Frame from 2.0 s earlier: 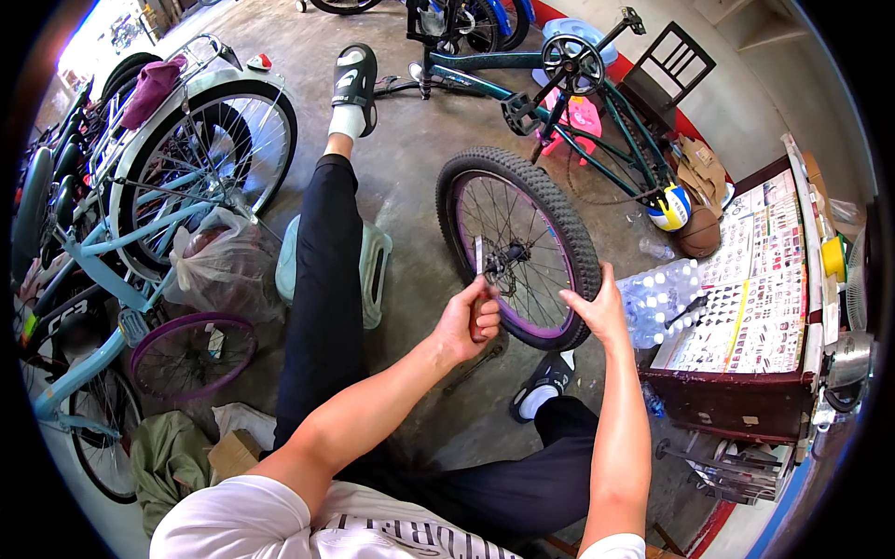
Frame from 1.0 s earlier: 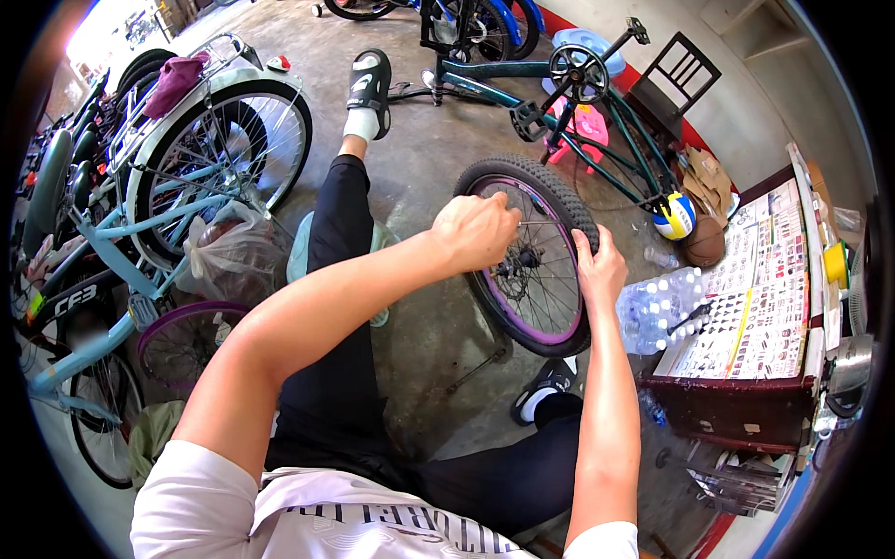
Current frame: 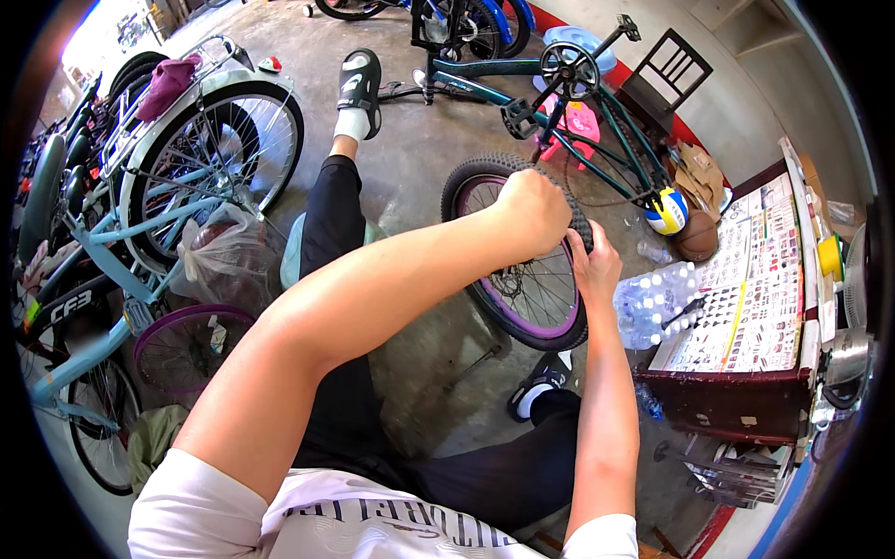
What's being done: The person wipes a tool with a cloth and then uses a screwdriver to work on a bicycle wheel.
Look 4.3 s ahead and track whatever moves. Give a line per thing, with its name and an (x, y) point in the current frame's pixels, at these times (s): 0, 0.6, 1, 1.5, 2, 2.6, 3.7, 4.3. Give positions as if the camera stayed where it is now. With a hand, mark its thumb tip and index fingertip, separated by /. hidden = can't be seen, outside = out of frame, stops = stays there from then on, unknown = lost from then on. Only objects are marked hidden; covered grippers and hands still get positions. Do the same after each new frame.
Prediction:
red-handled screwdriver: hidden hidden hidden (530, 240) (512, 281) (472, 262) hidden hidden
left hand: (539, 230)/(531, 227) (530, 240)/(521, 236) (552, 237)/(553, 224) (517, 261)/(509, 250) (510, 294)/(523, 299) (472, 279)/(472, 280) (502, 208)/(499, 204) (488, 246)/(488, 234)
right hand: (569, 231)/(587, 222) (576, 234)/(592, 225) (575, 237)/(593, 227) (575, 232)/(592, 223) (552, 235)/(585, 193) (553, 237)/(574, 196) stops

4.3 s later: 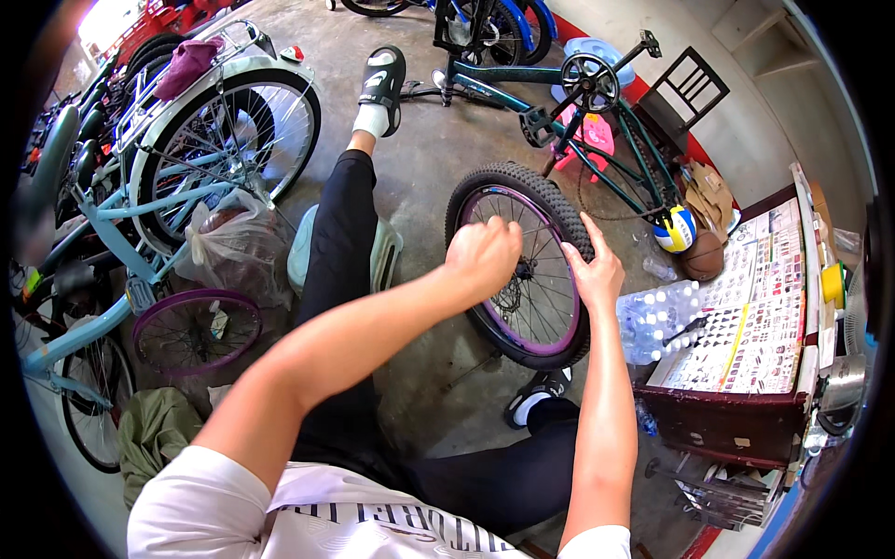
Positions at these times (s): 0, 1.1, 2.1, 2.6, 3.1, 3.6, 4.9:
red-handled screwdriver: hidden (507, 228) (515, 215) (528, 220) (539, 226) (531, 239) (405, 300)
left hand: (501, 251)/(501, 240) (508, 252)/(506, 237) (515, 235)/(511, 232) (537, 245)/(532, 240) (536, 246)/(536, 232) (544, 260)/(542, 266) (467, 345)/(465, 332)
right hand: (567, 245)/(588, 214) (564, 246)/(590, 222) (565, 245)/(590, 221) (573, 248)/(597, 226) (578, 251)/(603, 228) (577, 247)/(601, 228) (581, 230)/(592, 221)

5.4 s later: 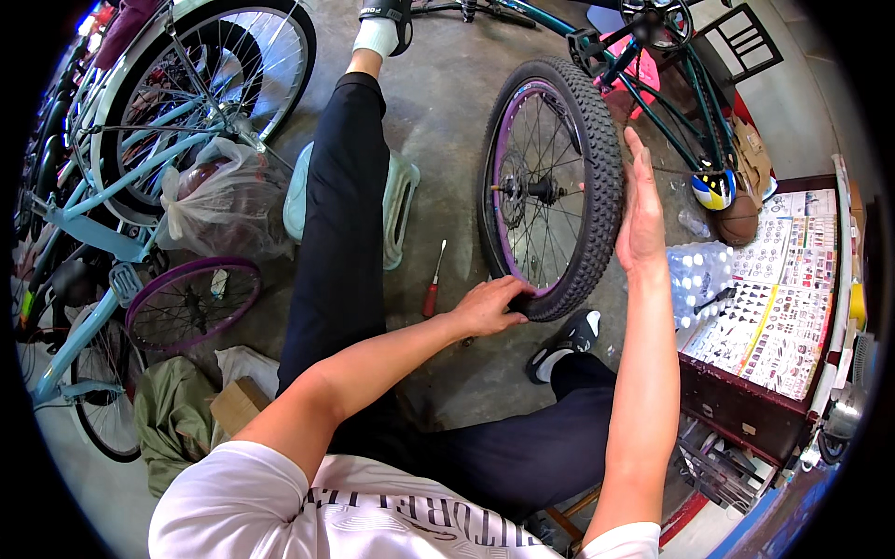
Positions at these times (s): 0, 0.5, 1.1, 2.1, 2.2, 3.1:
bicycle wheel with purple rim and knobby tire: (551, 191) (556, 197) (559, 214) (567, 210) (566, 209) (556, 204)
left hand: (524, 322)/(530, 291) (593, 283)/(568, 262) (574, 201)/(574, 212) (588, 277)/(593, 288) (588, 276)/(591, 286) (483, 243)/(489, 252)
right hand: (646, 156)/(626, 130) (689, 178)/(657, 142) (643, 224)/(618, 215) (640, 225)/(634, 210) (639, 223)/(632, 208) (633, 211)/(626, 196)

